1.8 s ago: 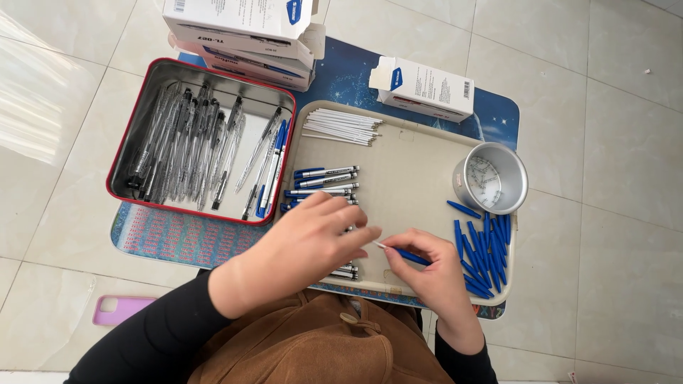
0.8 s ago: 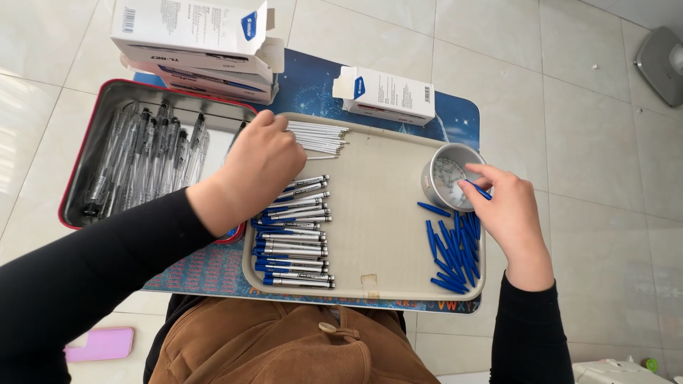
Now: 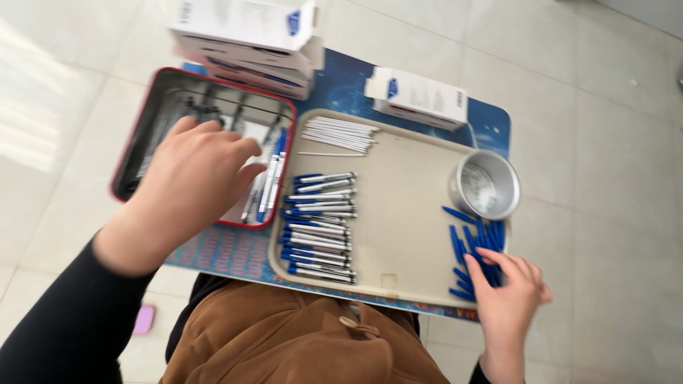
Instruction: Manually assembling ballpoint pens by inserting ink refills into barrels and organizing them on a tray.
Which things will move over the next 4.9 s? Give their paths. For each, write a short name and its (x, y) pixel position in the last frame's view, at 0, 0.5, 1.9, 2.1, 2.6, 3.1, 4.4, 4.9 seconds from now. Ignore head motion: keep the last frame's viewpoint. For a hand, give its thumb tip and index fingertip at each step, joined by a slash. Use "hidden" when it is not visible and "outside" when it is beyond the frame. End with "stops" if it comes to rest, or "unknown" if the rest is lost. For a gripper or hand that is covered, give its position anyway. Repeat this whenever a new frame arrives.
blue and white pen barrel: (269, 183) (275, 175) (417, 261) (416, 280) (369, 248) (373, 250) (370, 250) (360, 246)
blue pen grip section: (281, 141) (281, 143) (437, 260) (435, 278) (407, 252) (409, 256) (408, 257) (405, 266)
left hand: (262, 172)/(246, 168) (271, 171)/(256, 181) (410, 273)/(389, 266) (406, 279)/(384, 293) (370, 252)/(338, 250) (373, 253)/(341, 249) (363, 245)/(342, 244) (360, 239)/(336, 236)
right hand: (467, 259)/(477, 255) (463, 255)/(467, 252) (526, 234)/(492, 269) (540, 261)/(492, 282) (396, 256)/(392, 248) (386, 267)/(391, 240) (391, 260)/(396, 254) (383, 260)/(375, 253)

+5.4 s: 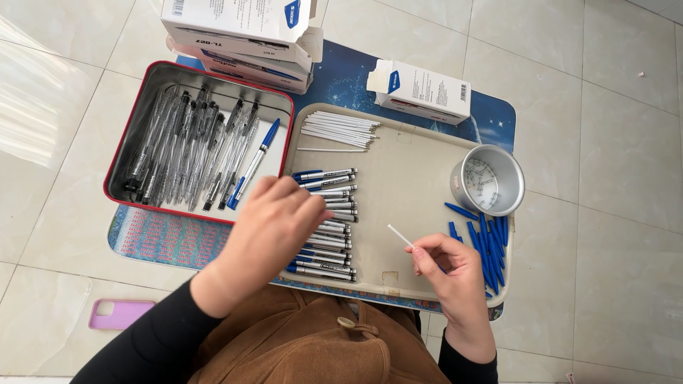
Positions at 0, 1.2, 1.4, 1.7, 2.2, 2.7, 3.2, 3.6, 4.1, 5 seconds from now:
blue pen grip section: (435, 263) (517, 201) (503, 193) (522, 197) (491, 270) hidden hidden hidden hidden hidden
white ink refill: (401, 237) (340, 143) (345, 136) (350, 132) hidden hidden hidden hidden hidden hidden
blue and white pen barrel: (248, 176) (248, 176) (248, 176) (248, 176) (248, 176) (248, 176) (261, 158) (396, 249) (417, 268) (382, 253)
blue pen grip section: (271, 132) (271, 132) (271, 132) (271, 132) (271, 132) (271, 132) (271, 135) (438, 239) (430, 246) (417, 259)
left hand: (333, 210)/(308, 218) (318, 146)/(317, 155) (313, 135)/(317, 141) (338, 153)/(322, 142) (293, 187)/(268, 182) (250, 162)/(242, 160) (251, 163)/(246, 171) (387, 258)/(385, 247) (406, 273)/(386, 276) (379, 257)/(361, 244)
right hand: (414, 249)/(407, 254) (494, 190)/(492, 190) (487, 186)/(486, 183) (502, 193)/(511, 193) (462, 261)/(473, 256) (483, 254)/(494, 253) (431, 235)/(432, 238) (501, 245)/(468, 208) (522, 253)/(481, 261) (399, 260)/(399, 254)

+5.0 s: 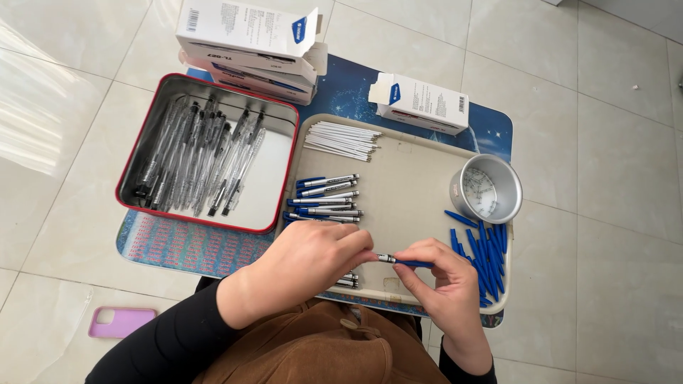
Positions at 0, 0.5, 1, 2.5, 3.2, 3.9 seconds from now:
blue and white pen barrel: (379, 257) (373, 252) (369, 253) (349, 189) hidden hidden
blue pen grip section: (414, 263) (423, 261) (416, 262) (476, 274) (421, 285) (512, 200)
white ink refill: hidden hidden hidden (439, 247) (392, 277) (342, 149)
left hand: (376, 261)/(359, 248) (371, 260)/(354, 246) (372, 258)/(347, 251) (327, 185)/(325, 195) (369, 267)/(367, 275) (316, 153)/(317, 160)
right hand: (396, 265)/(396, 259) (403, 265)/(406, 258) (398, 264)/(391, 253) (453, 257)/(447, 264) (392, 277)/(395, 282) (491, 194)/(490, 192)

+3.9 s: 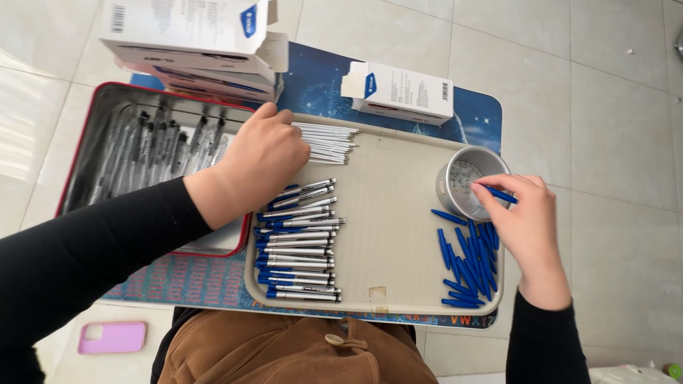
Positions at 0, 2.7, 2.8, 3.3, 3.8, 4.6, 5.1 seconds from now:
beige plastic tray: (377, 214) (378, 221) (370, 217) (370, 217) (370, 217) (374, 215) (357, 203)
left hand: (284, 155)/(286, 164) (172, 326)/(188, 316) (209, 288)/(213, 276) (321, 249)/(334, 239) (262, 217)/(265, 208) (243, 192)/(231, 182) (208, 239)/(236, 194)
right hand: (478, 188)/(477, 186) (567, 260)/(509, 239) (566, 254)/(525, 239) (374, 243)/(371, 230) (352, 238)/(347, 231) (533, 244)/(513, 230) (518, 241)/(487, 223)

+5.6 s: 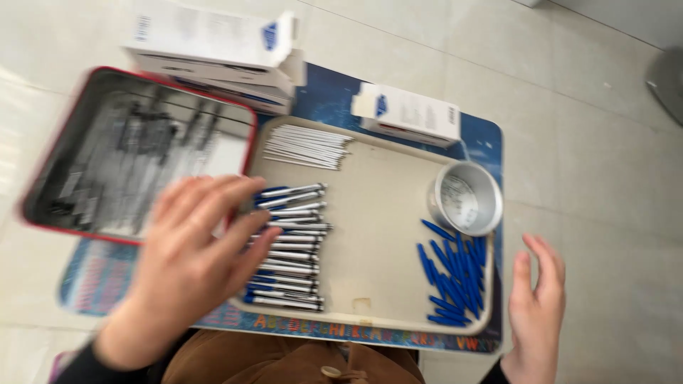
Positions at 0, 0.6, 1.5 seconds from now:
left hand: (276, 226)/(264, 219) (299, 189)/(302, 197) (286, 177)/(293, 174)
right hand: (527, 253)/(521, 237) (473, 228)/(474, 220) (448, 199)/(452, 204)

